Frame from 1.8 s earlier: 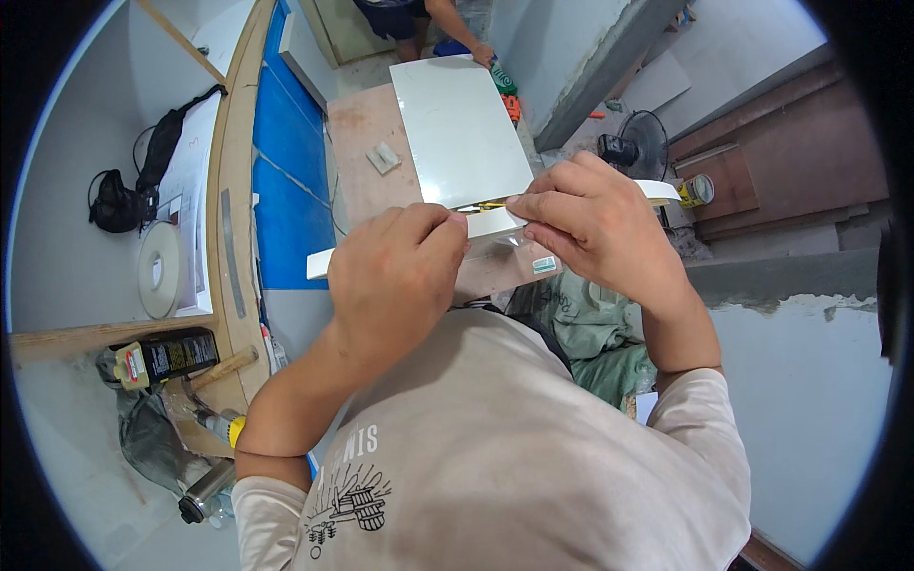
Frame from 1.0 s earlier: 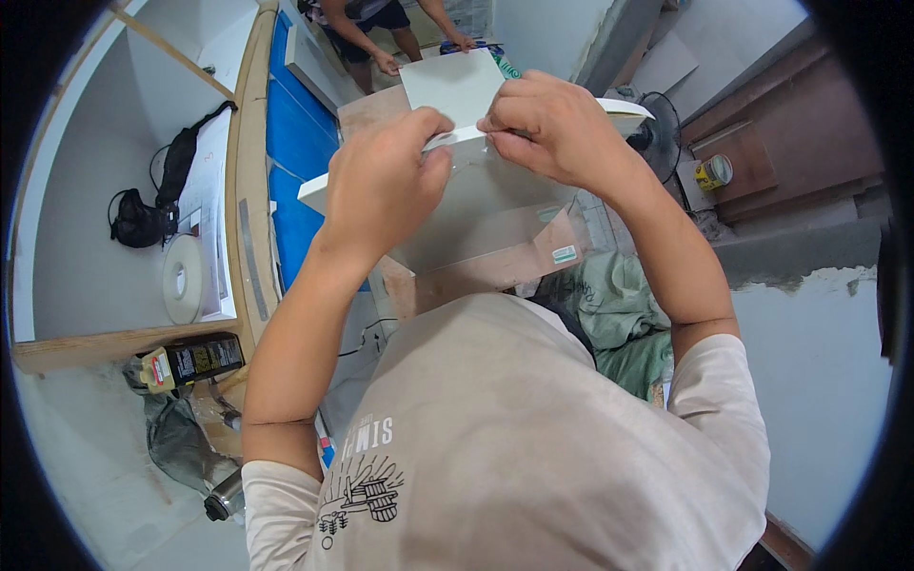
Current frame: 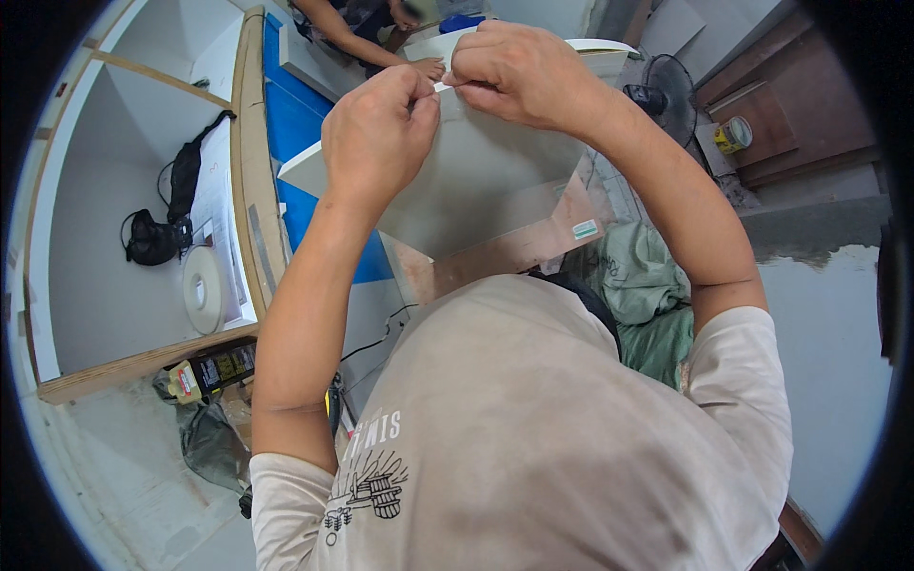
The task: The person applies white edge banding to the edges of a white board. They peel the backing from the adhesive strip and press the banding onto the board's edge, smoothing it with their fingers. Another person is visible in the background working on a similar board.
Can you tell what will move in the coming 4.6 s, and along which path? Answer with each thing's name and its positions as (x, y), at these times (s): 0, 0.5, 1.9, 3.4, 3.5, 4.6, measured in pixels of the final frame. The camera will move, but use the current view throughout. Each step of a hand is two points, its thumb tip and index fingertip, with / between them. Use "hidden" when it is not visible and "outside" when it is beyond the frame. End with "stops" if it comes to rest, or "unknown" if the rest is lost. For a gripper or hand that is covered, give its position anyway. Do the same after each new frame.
white laminated board with edge banding: (471, 171) (462, 170) (483, 155) (499, 147) (500, 147) (526, 140)
left hand: (430, 97)/(419, 98) (420, 90)/(418, 83) (465, 62)/(452, 59) (486, 58)/(472, 57) (485, 58)/(471, 56) (517, 57)/(502, 53)
right hand: (466, 88)/(470, 75) (460, 81)/(450, 68) (499, 50)/(487, 47) (547, 40)/(545, 37) (548, 40)/(545, 37) (579, 46)/(579, 44)

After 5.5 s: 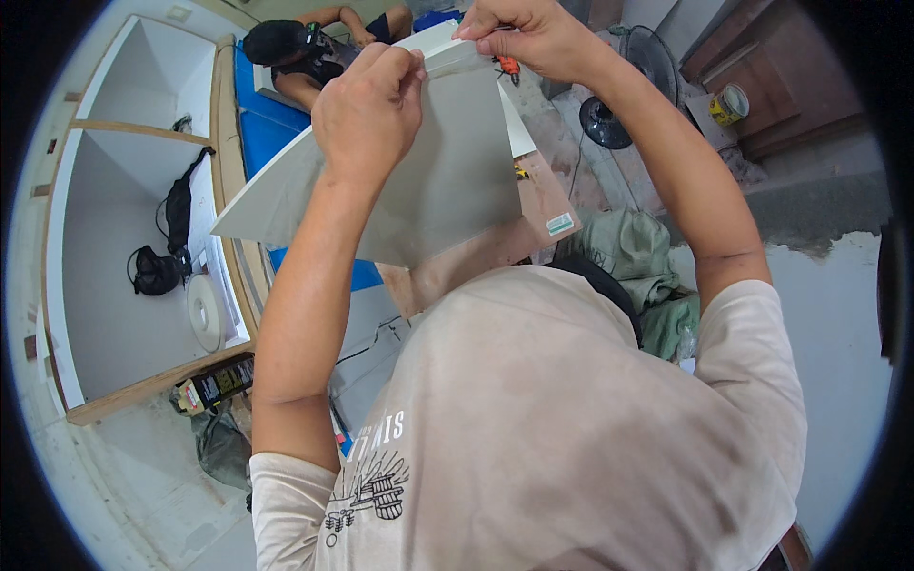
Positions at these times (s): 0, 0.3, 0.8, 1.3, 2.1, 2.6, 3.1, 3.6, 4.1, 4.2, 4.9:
white laminated board with edge banding: (436, 164) (431, 161) (433, 155) (426, 162) (392, 174) (350, 197) (308, 232) (349, 189) (362, 198) (356, 203) (323, 246)
left hand: (417, 69)/(414, 66) (417, 67)/(411, 61) (418, 70)/(412, 63) (413, 68)/(409, 58) (270, 205)/(247, 162) (251, 223)/(244, 217) (261, 214)/(245, 213) (251, 222)/(240, 221) (247, 246)/(242, 242) (246, 253)/(242, 247) (245, 272)/(243, 261)
right hand: (480, 45)/(468, 37) (484, 37)/(454, 17) (472, 47)/(455, 39) (474, 45)/(458, 40) (512, 64)/(464, 48) (456, 81)/(444, 65) (298, 172)/(296, 166) (234, 230)/(234, 224) (239, 245)/(237, 242) (247, 243)/(242, 242) (371, 174)/(359, 165)

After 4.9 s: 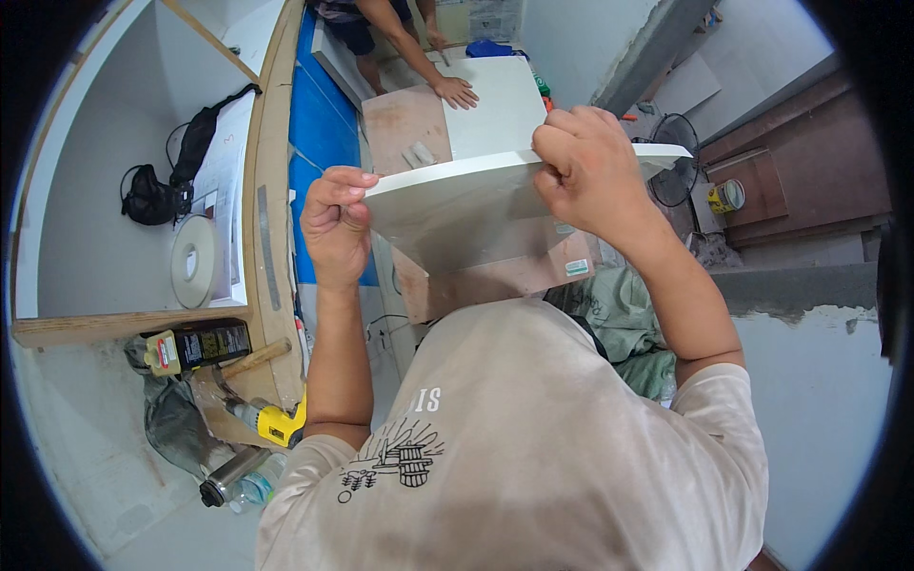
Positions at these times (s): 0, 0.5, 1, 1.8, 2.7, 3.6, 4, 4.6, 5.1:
white laminated board with edge banding: (486, 214) (507, 202) (515, 193) (429, 236) (444, 212) (471, 212) (473, 205) (471, 208) (452, 214)
left hand: (362, 210)/(359, 198) (353, 204)/(348, 189) (350, 192)/(343, 171) (392, 169)/(363, 143) (390, 179)/(363, 158) (393, 166)/(398, 166) (350, 176)/(352, 174) (343, 180)/(320, 161) (415, 156)/(404, 146)
right hand: (549, 170)/(554, 158) (630, 152)/(635, 141) (724, 146)/(728, 144) (372, 168)/(374, 158) (493, 147)/(498, 137) (530, 150)/(533, 135) (525, 146)/(528, 128) (530, 142)/(529, 122) (547, 122)/(548, 107)

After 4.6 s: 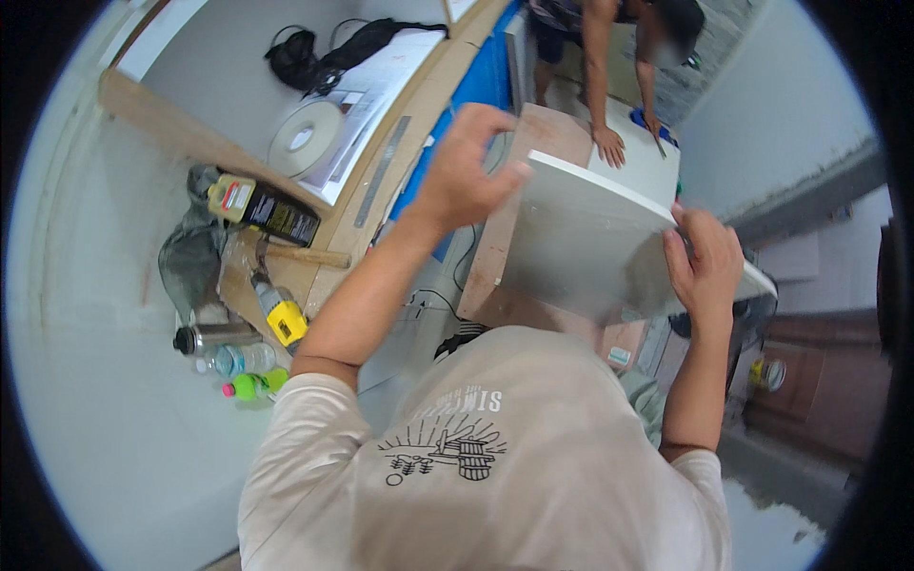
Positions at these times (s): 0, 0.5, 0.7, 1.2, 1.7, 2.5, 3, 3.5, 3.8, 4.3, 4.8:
white laminated board with edge banding: (597, 254) (578, 248) (582, 253) (572, 245) (650, 246) (632, 258) (635, 274) (602, 266) (593, 262) (635, 269) (666, 278)
left hand: (518, 164)/(509, 135) (581, 184)/(579, 171) (588, 185)/(581, 172) (594, 191)/(589, 166) (563, 173)/(565, 158) (523, 166)/(522, 157) (538, 210)/(532, 194) (555, 238)/(518, 145) (562, 248)/(493, 143) (554, 216)/(496, 144) (542, 210)/(499, 141)
right hand: (672, 233)/(680, 218) (694, 228)/(696, 215) (708, 238)/(711, 224) (620, 221)/(608, 171) (568, 201)/(575, 168) (687, 254)/(695, 246) (782, 296)/(785, 281) (686, 242)/(700, 211) (581, 202)/(614, 162) (461, 136)/(514, 101) (519, 152)/(570, 119)

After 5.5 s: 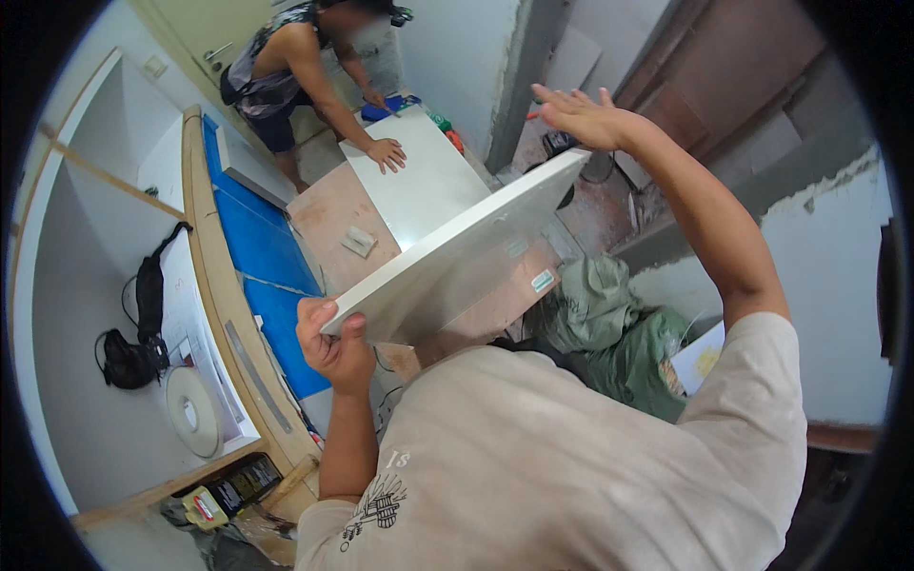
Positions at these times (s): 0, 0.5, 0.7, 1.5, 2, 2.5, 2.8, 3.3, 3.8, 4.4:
white laminated board with edge banding: (460, 268) (432, 292) (425, 298) (476, 248) (436, 309) (470, 279) (467, 273) (422, 303) (402, 294) (429, 312)
left hand: (364, 314)/(319, 301) (380, 302)/(274, 296) (386, 299)/(278, 297) (372, 301)/(275, 312) (381, 306)/(312, 302) (374, 324)/(331, 325) (378, 328)/(336, 328) (382, 329)/(327, 294) (355, 346)/(367, 351) (393, 371)/(333, 314)
right hand: (531, 113)/(530, 85) (412, 206)/(410, 160) (331, 269)/(336, 210) (308, 297)/(281, 230) (318, 257)/(311, 195) (512, 133)/(509, 84) (631, 106)/(631, 66) (443, 276)/(414, 218) (442, 251)/(416, 208) (461, 290)/(431, 247)

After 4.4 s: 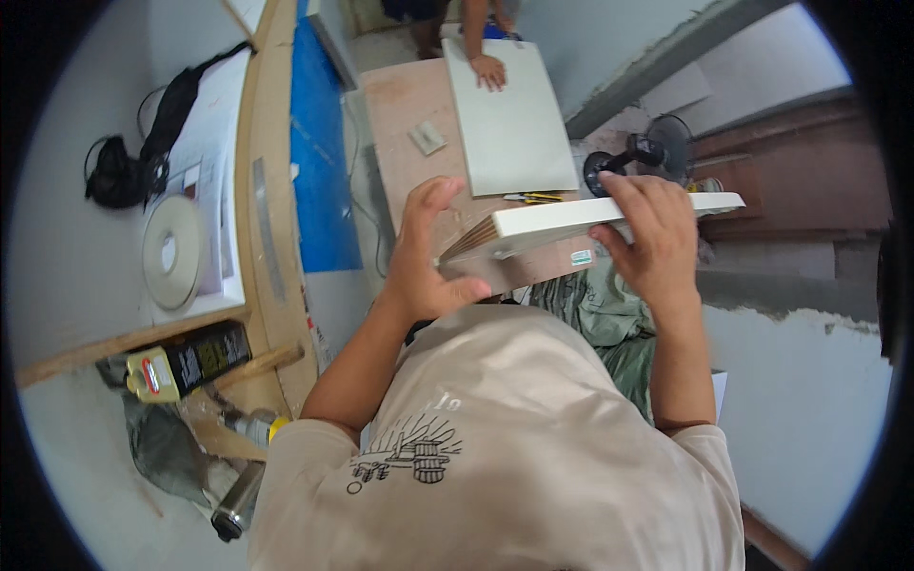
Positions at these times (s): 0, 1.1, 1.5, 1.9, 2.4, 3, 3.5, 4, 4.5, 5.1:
white laminated board with edge banding: (564, 236) (616, 220) (645, 210) (651, 213) (625, 228) (632, 216) (632, 203) (624, 188) (606, 190) (542, 199)
left hand: (491, 281)/(453, 188) (509, 243)/(503, 228) (491, 247)/(486, 228) (500, 247)/(494, 224) (515, 235)/(514, 216) (491, 248)/(448, 128) (477, 193)/(436, 112) (464, 158)/(457, 143) (479, 161)/(458, 137) (455, 232)/(453, 204)
right hand: (601, 231)/(610, 176) (630, 218)/(638, 204) (678, 212)/(686, 197) (711, 204)/(715, 193) (657, 208)/(663, 189) (458, 210)/(469, 192) (451, 201)/(465, 160) (493, 174)/(514, 170) (670, 154)/(674, 151) (642, 208)/(617, 185)

